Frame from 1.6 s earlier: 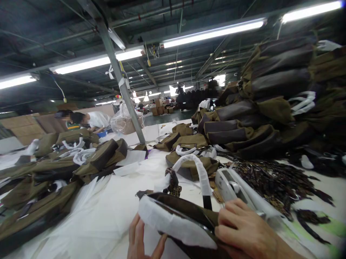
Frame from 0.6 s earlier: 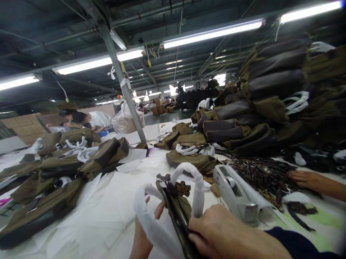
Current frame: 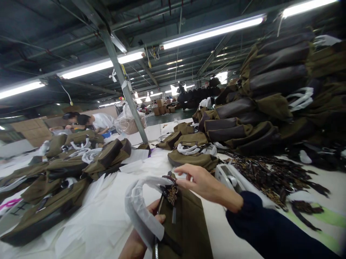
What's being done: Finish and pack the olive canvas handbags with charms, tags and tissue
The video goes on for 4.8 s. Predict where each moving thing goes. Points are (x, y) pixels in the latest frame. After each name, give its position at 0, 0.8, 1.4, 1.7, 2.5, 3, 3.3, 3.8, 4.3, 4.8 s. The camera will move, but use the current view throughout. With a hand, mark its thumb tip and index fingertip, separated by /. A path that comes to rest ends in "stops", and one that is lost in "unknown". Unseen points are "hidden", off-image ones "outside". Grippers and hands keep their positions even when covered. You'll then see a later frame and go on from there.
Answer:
olive canvas handbag with white-wrapped handles: (181, 224) (177, 227) (183, 238) stops
leopard-print charm with braided cord: (171, 194) (197, 205) (194, 210) (195, 219) (194, 234) (199, 235) (197, 242) (198, 243) (193, 241) (195, 241)
left hand: (168, 216)/(172, 200) (163, 183)/(161, 185) (190, 210)/(193, 201) (195, 209)/(196, 207) (195, 221)/(193, 217) (197, 225)/(194, 224) (197, 226)/(197, 226) (202, 225)/(197, 229) (201, 225)/(199, 232) (202, 226)/(199, 231)
right hand: (179, 187)/(175, 181) (212, 240)/(201, 231) (206, 252)/(193, 243) outside/(185, 248) (207, 232)/(198, 219) (206, 219)/(204, 221) (206, 234)/(201, 227) (214, 250)/(205, 235) (291, 233)/(292, 234) (285, 230)/(284, 234)

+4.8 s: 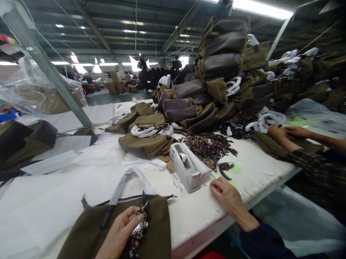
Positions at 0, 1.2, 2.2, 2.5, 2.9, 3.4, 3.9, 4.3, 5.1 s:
leopard-print charm with braided cord: (139, 229) (139, 231) (137, 238) (136, 242) (135, 240) (134, 244) (132, 244) (136, 237) (136, 233)
thin black tag fastener: hidden hidden hidden hidden (194, 195) (150, 220) (149, 219) (148, 217) hidden
left hand: (146, 213)/(145, 217) (146, 213)/(146, 216) (145, 218)/(143, 221) (144, 223)/(142, 224) (144, 223)/(142, 223) (144, 225)/(141, 224) (144, 224)/(141, 224) (143, 222)/(141, 221) (138, 216)/(141, 218)
right hand: (214, 186)/(213, 189) (258, 214)/(262, 218) (198, 194)/(194, 196) (199, 197)/(195, 199) (198, 201)/(199, 204) (162, 221)/(159, 224) (158, 220)/(155, 223) (153, 219)/(153, 222) (151, 214)/(151, 217)

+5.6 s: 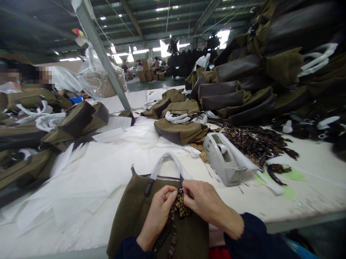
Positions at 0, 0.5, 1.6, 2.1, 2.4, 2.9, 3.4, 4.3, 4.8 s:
leopard-print charm with braided cord: (180, 206) (182, 209) (191, 210) (188, 204) (188, 205) (188, 205) (192, 200) stops
thin black tag fastener: hidden hidden hidden hidden hidden hidden (197, 182) (189, 181) (188, 183)
left hand: (179, 191)/(180, 194) (178, 189)/(179, 195) (185, 188)/(186, 190) (186, 183)/(188, 182) (186, 183)/(189, 182) (184, 183)/(184, 183) (184, 177)/(184, 180) (188, 183)/(188, 186) (189, 184)/(188, 189)
right hand: (188, 194)/(188, 197) (186, 192)/(186, 193) (187, 189)/(191, 196) (193, 188)/(196, 194) (194, 189)/(198, 194) (189, 186)/(190, 188) (207, 181)/(207, 186) (192, 183)/(190, 183) (190, 184)/(189, 186)

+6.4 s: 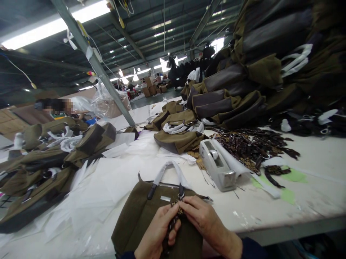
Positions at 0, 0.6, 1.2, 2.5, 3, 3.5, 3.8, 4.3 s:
leopard-print charm with braided cord: (177, 214) (173, 214) (163, 209) (161, 220) (165, 218) (165, 220) stops
left hand: (177, 203)/(180, 216) (178, 209)/(180, 213) (175, 206)/(179, 211) (176, 215)/(178, 211) (176, 215)/(177, 211) (178, 217)/(179, 215) stops
right hand: (187, 210)/(178, 205) (180, 210)/(178, 214) (176, 217)/(174, 222) (150, 182)/(151, 178) unknown

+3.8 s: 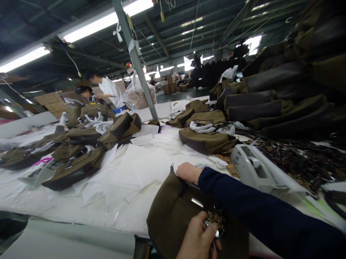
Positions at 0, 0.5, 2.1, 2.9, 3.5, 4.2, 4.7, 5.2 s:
olive canvas handbag with white-wrapped handles: (192, 220) (192, 220) (192, 220) (192, 220) (196, 213) stops
leopard-print charm with braided cord: (216, 221) (216, 221) (217, 193) (218, 210) (218, 208) (212, 210) stops
white tissue sheet: hidden hidden (224, 243) (227, 236) (227, 236) (227, 236) (227, 236) (195, 223)
left hand: (218, 221)/(214, 219) (218, 221)/(213, 219) (225, 192)/(216, 200) (223, 211)/(220, 219) (225, 206)/(214, 207) (216, 210)/(212, 213) (213, 215)/(219, 212) (212, 216)/(219, 212)
right hand: (179, 178)/(180, 176) (178, 176)/(177, 169) outside (227, 189)/(229, 185) (235, 173)/(232, 178) (219, 214)/(212, 208) (221, 219)/(213, 210) (224, 224)/(218, 222)

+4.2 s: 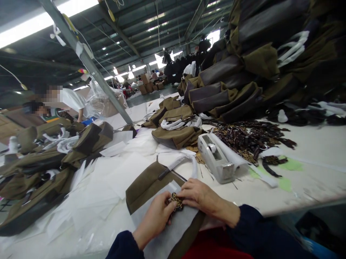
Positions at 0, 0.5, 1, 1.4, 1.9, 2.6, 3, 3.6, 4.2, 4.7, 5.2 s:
white tissue sheet: (165, 222) (165, 222) (159, 219) (158, 215) (154, 210) (153, 210) (151, 212) (152, 212) (153, 213) stops
left hand: (179, 201)/(176, 204) (176, 207)/(182, 201) (175, 207)/(181, 201) (173, 209)/(180, 202) (176, 215)/(184, 203) (176, 212)/(182, 203) (176, 211)/(184, 202) (174, 198)/(177, 197) (176, 201)/(180, 205) (180, 207)/(185, 207) (180, 206)/(185, 204)
right hand: (181, 203)/(177, 200) (183, 207)/(178, 201) (184, 212)/(182, 211) (175, 199)/(179, 199) (178, 197)/(181, 196) (172, 192)/(172, 188) (175, 195)/(177, 197) (177, 197)/(180, 199) (184, 192)/(186, 194) (187, 189)/(186, 191) (187, 207)/(182, 203)

